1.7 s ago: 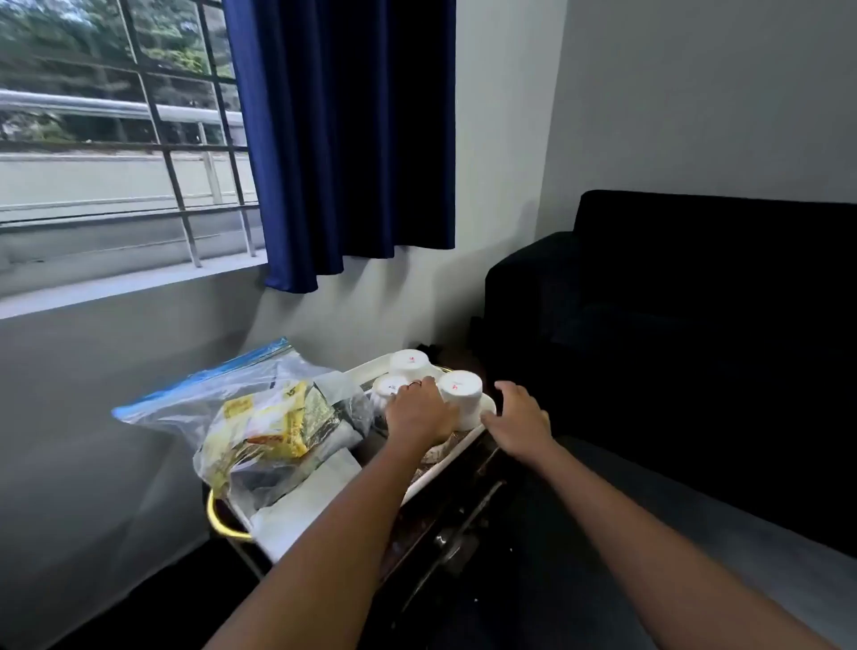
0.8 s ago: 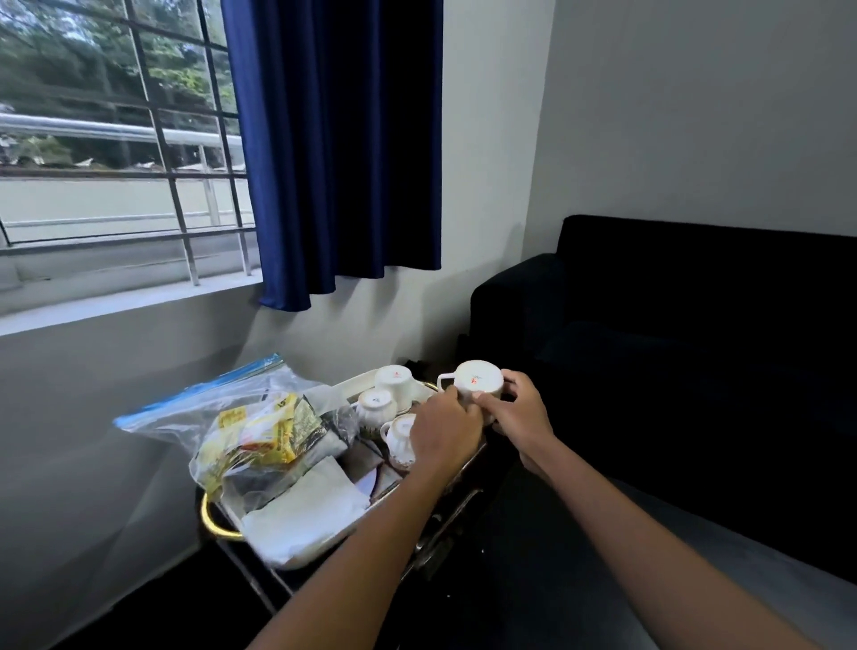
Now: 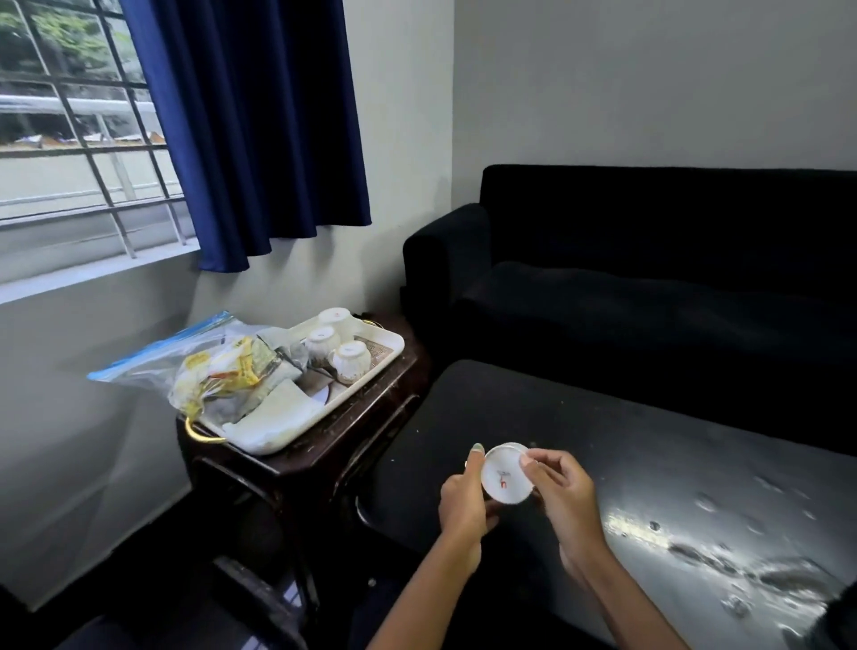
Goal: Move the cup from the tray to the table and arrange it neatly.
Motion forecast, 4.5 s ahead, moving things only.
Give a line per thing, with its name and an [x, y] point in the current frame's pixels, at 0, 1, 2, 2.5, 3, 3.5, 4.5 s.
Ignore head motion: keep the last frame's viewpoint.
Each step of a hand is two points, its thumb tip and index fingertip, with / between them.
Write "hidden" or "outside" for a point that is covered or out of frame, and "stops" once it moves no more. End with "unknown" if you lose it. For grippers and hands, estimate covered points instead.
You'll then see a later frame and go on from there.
plain white mug: [508, 473] [554, 506] [547, 471] [548, 468] stops
left hand: [480, 449]/[497, 471] [544, 528]/[528, 481] [543, 498]/[532, 447] [532, 497]/[513, 430] [462, 433]/[456, 396] [377, 358]/[366, 336] [333, 314]/[331, 318]
right hand: [519, 465]/[523, 458] [546, 525]/[567, 469] [532, 484]/[553, 440] [536, 483]/[565, 429] [496, 431]/[485, 419] [383, 365]/[375, 359] [346, 328]/[338, 327]

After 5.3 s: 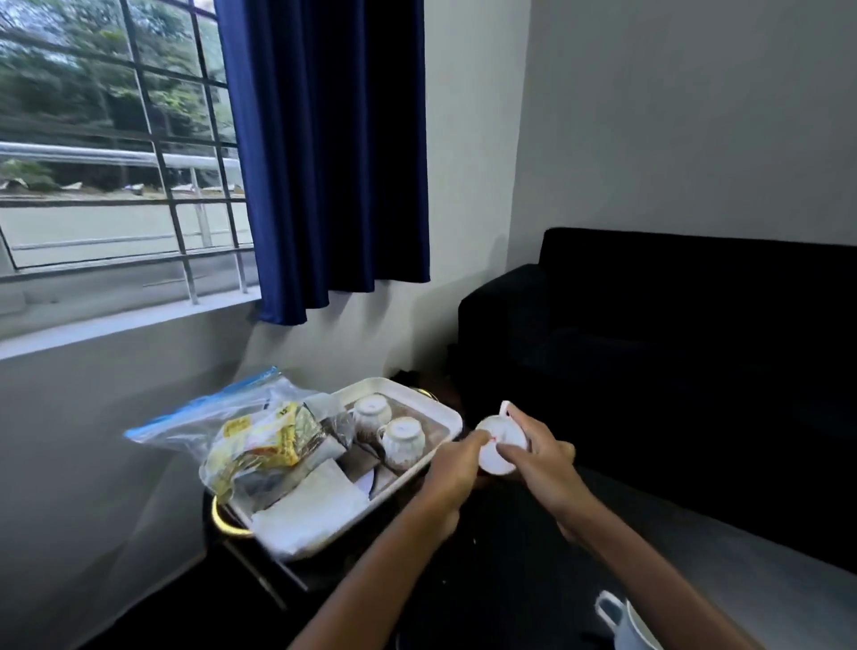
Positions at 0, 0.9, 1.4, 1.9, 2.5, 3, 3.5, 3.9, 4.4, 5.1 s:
wide plain white mug: [499, 444] outside outside outside outside outside outside stops
left hand: [486, 435]/[503, 444] [645, 639]/outside outside/[672, 636] outside outside outside outside outside [436, 493]/[423, 460] [406, 468]/[397, 440]
right hand: [497, 444]/[502, 403] [696, 649]/[677, 634] outside/[743, 648] outside outside outside outside outside [481, 524]/[467, 504] [397, 453]/[413, 423]

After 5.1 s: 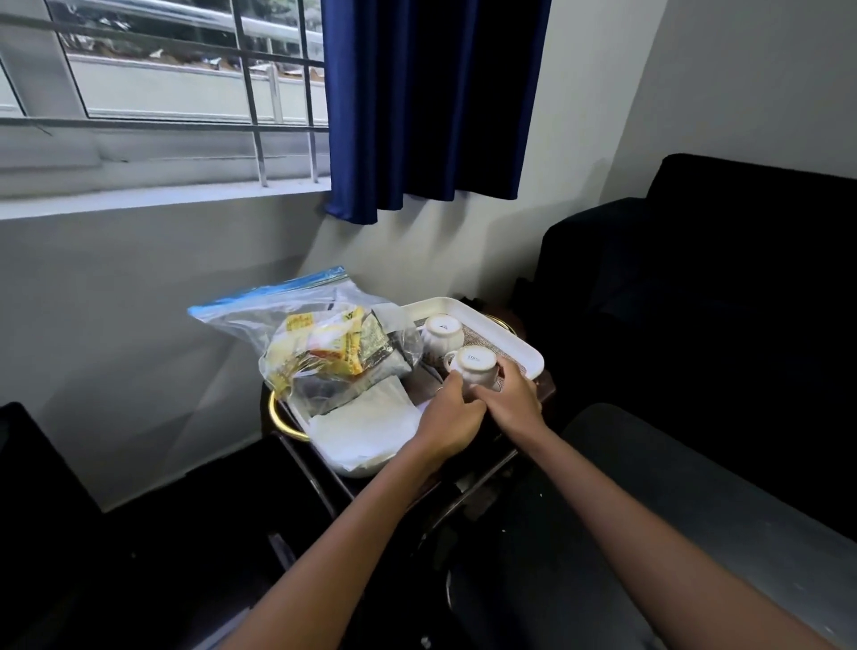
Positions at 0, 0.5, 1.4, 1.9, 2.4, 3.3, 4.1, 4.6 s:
patterned white teacup: [474, 370] [533, 340] [656, 612] [704, 623] outside outside outside outside
left hand: [479, 403]/[470, 371] [534, 374]/[528, 342] [668, 562]/[669, 608] [709, 629]/[672, 599] outside outside outside/[699, 638] [562, 435]/[560, 397]
right hand: [469, 384]/[489, 355] [542, 343]/[557, 332] [705, 649]/[719, 612] [757, 648]/[684, 637] outside outside outside [666, 548]/[661, 527]

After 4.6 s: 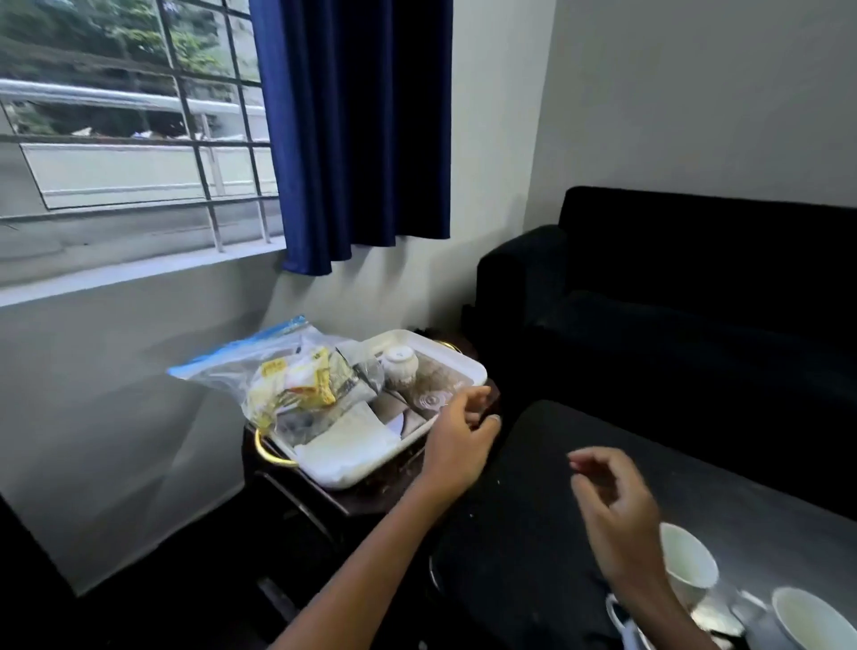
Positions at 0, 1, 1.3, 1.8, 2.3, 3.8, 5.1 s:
patterned white teacup: [399, 366] [409, 365] [460, 355] [522, 466] [535, 486] outside outside
left hand: [496, 416]/[492, 389] [414, 404]/[421, 386] [443, 373]/[460, 378] [484, 430]/[507, 489] [533, 480]/[525, 488] outside outside
right hand: [575, 480]/[565, 462] [397, 378]/[419, 349] [444, 380]/[467, 336] [498, 499]/[536, 437] [564, 488]/[565, 484] outside outside

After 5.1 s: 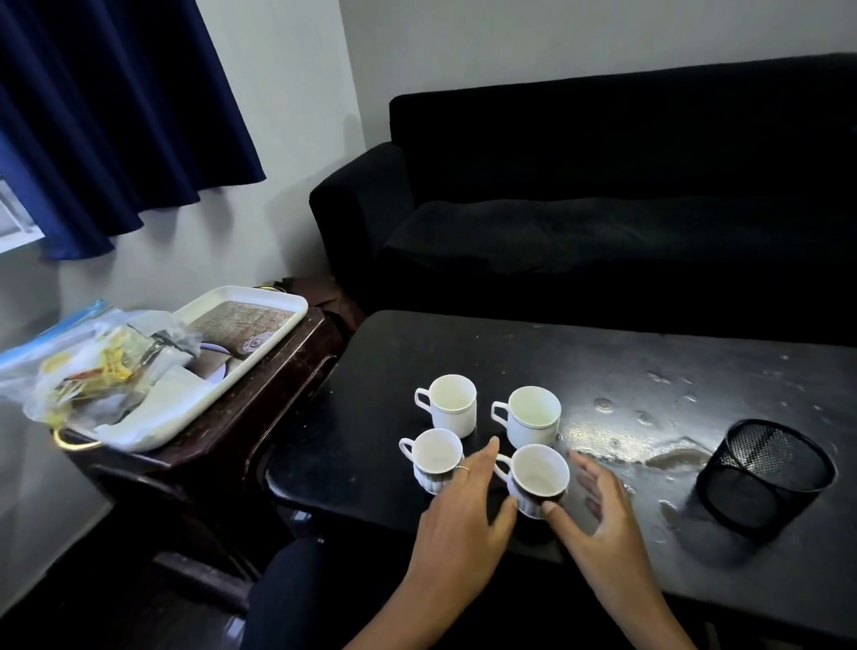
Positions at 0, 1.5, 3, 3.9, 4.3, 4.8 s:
plain white mug: [453, 405] [455, 386] [471, 340] stops
wide plain white mug: [533, 417] [533, 417] [527, 415] [533, 374] [536, 347] [536, 339]
left hand: [517, 493]/[499, 426] [440, 407]/[435, 375] [482, 415]/[499, 371] [523, 401]/[517, 365] [525, 374]/[520, 342] [523, 368]/[519, 332]
right hand: [541, 505]/[563, 453] [455, 414]/[451, 380] [528, 403]/[526, 380] [530, 404]/[533, 373] [531, 373]/[537, 345] [533, 363]/[539, 337]

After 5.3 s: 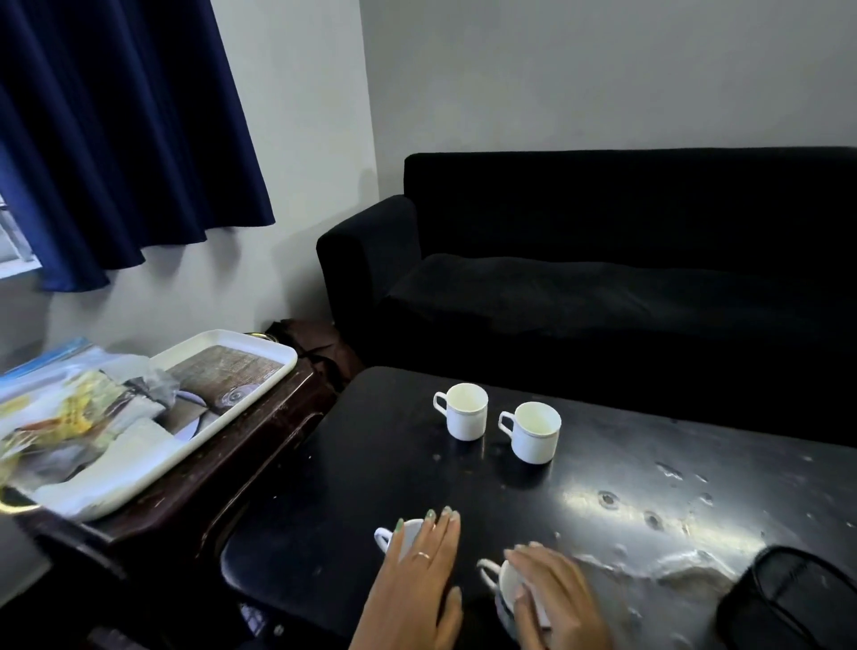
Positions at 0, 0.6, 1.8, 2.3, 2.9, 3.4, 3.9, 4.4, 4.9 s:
patterned white teacup: [406, 540] [411, 556] [436, 456] [437, 461] [437, 461] [437, 461] [437, 461] [438, 460] [446, 455]
patterned white teacup: [517, 594] [517, 594] [517, 594] [517, 594] [523, 585] [520, 516] [521, 490] [522, 489] [524, 478]
left hand: outside/[463, 576] [391, 598]/[404, 572] [430, 502]/[430, 450] [435, 537]/[430, 464] [502, 625]/[512, 611] [524, 632]/[525, 581] [504, 569]/[505, 504] [443, 482]/[404, 459] [452, 476]/[421, 458]
right hand: [526, 564]/[502, 562] [415, 601]/[415, 578] [433, 531]/[435, 517] [466, 525]/[464, 485] [525, 619]/[518, 549] [526, 585]/[504, 526] [528, 539]/[544, 497] [500, 517]/[539, 484] [508, 504]/[542, 473]

